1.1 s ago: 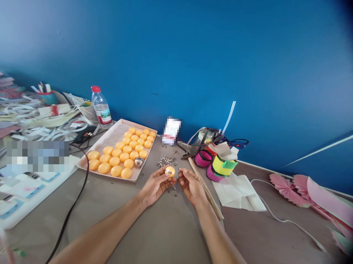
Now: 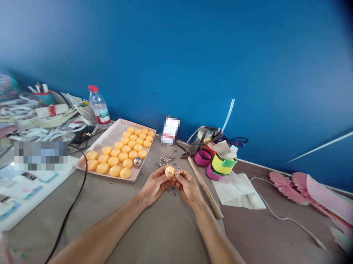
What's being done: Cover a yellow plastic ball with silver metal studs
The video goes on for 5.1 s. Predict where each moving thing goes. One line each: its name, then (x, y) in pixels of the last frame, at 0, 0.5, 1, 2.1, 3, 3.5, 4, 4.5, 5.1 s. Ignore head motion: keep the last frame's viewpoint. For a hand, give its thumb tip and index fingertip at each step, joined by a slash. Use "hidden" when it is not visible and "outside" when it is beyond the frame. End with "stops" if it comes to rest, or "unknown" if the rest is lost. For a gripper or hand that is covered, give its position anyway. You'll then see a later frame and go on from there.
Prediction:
right hand: (176, 175)/(178, 175) (175, 176)/(177, 177) (175, 176)/(178, 179) (182, 175)/(178, 170) (186, 177)/(181, 178) (181, 173)/(180, 172) (180, 174)/(180, 171) (176, 174)/(175, 176) (174, 174)/(173, 176)

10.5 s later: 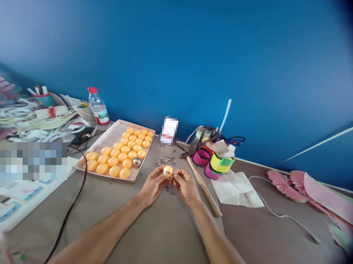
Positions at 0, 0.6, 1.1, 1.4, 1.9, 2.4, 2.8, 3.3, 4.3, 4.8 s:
right hand: (174, 175)/(175, 175) (176, 173)/(177, 172) (176, 181)/(171, 183) (174, 181)/(170, 183) (179, 172)/(179, 173) (178, 172)/(179, 172) (174, 174)/(176, 174) (173, 175)/(174, 175) (176, 173)/(178, 172) (176, 177)/(170, 173)

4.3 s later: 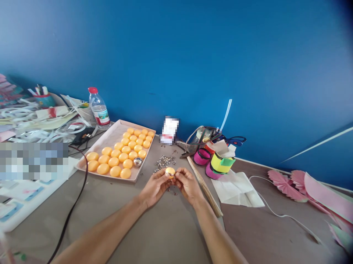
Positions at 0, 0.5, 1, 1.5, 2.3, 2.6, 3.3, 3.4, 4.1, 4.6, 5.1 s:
left hand: (170, 174)/(173, 171) (168, 171)/(170, 167) (167, 171)/(169, 165) (167, 171)/(168, 163) (171, 174)/(172, 171) (172, 176)/(173, 172) (166, 170)/(171, 169) (166, 170)/(170, 169) (164, 168)/(167, 165) (166, 171)/(168, 167) (166, 170)/(169, 168)
right hand: (177, 173)/(179, 172) (176, 177)/(171, 173) (181, 173)/(179, 173) (178, 173)/(179, 172) (175, 175)/(176, 175) (174, 176)/(176, 175) (175, 180)/(171, 180) (174, 180)/(171, 181) (173, 181)/(169, 182) (179, 174)/(180, 173) (176, 174)/(177, 173)

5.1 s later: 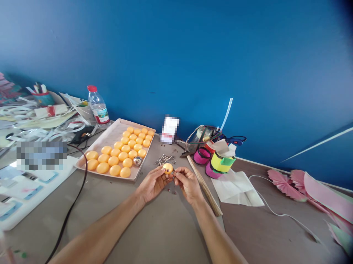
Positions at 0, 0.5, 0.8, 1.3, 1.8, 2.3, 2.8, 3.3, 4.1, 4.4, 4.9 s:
right hand: (176, 173)/(177, 172) (174, 174)/(174, 174) (174, 174)/(174, 175) (175, 173)/(177, 172) (172, 182)/(168, 181) (169, 181)/(168, 180) (179, 172)/(178, 172) (180, 172)/(180, 171) (174, 174)/(176, 174) (174, 176)/(177, 176) (179, 173)/(177, 171)

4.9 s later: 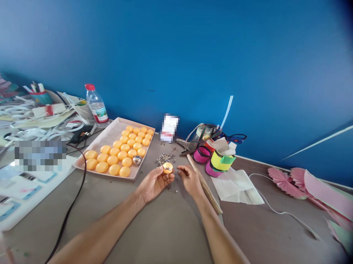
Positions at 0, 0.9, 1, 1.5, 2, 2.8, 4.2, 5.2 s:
left hand: (164, 168)/(169, 168) (162, 166)/(168, 167) (163, 167)/(168, 167) (166, 170)/(170, 169) (167, 171)/(171, 168) (162, 166)/(166, 166) (167, 170)/(168, 164) (171, 175)/(167, 168)
right hand: (179, 172)/(177, 170) (177, 173)/(178, 174) (177, 173)/(178, 174) (175, 174)/(176, 175) (174, 174)/(177, 175) (170, 183)/(167, 184) (174, 174)/(175, 174) (172, 175)/(175, 175)

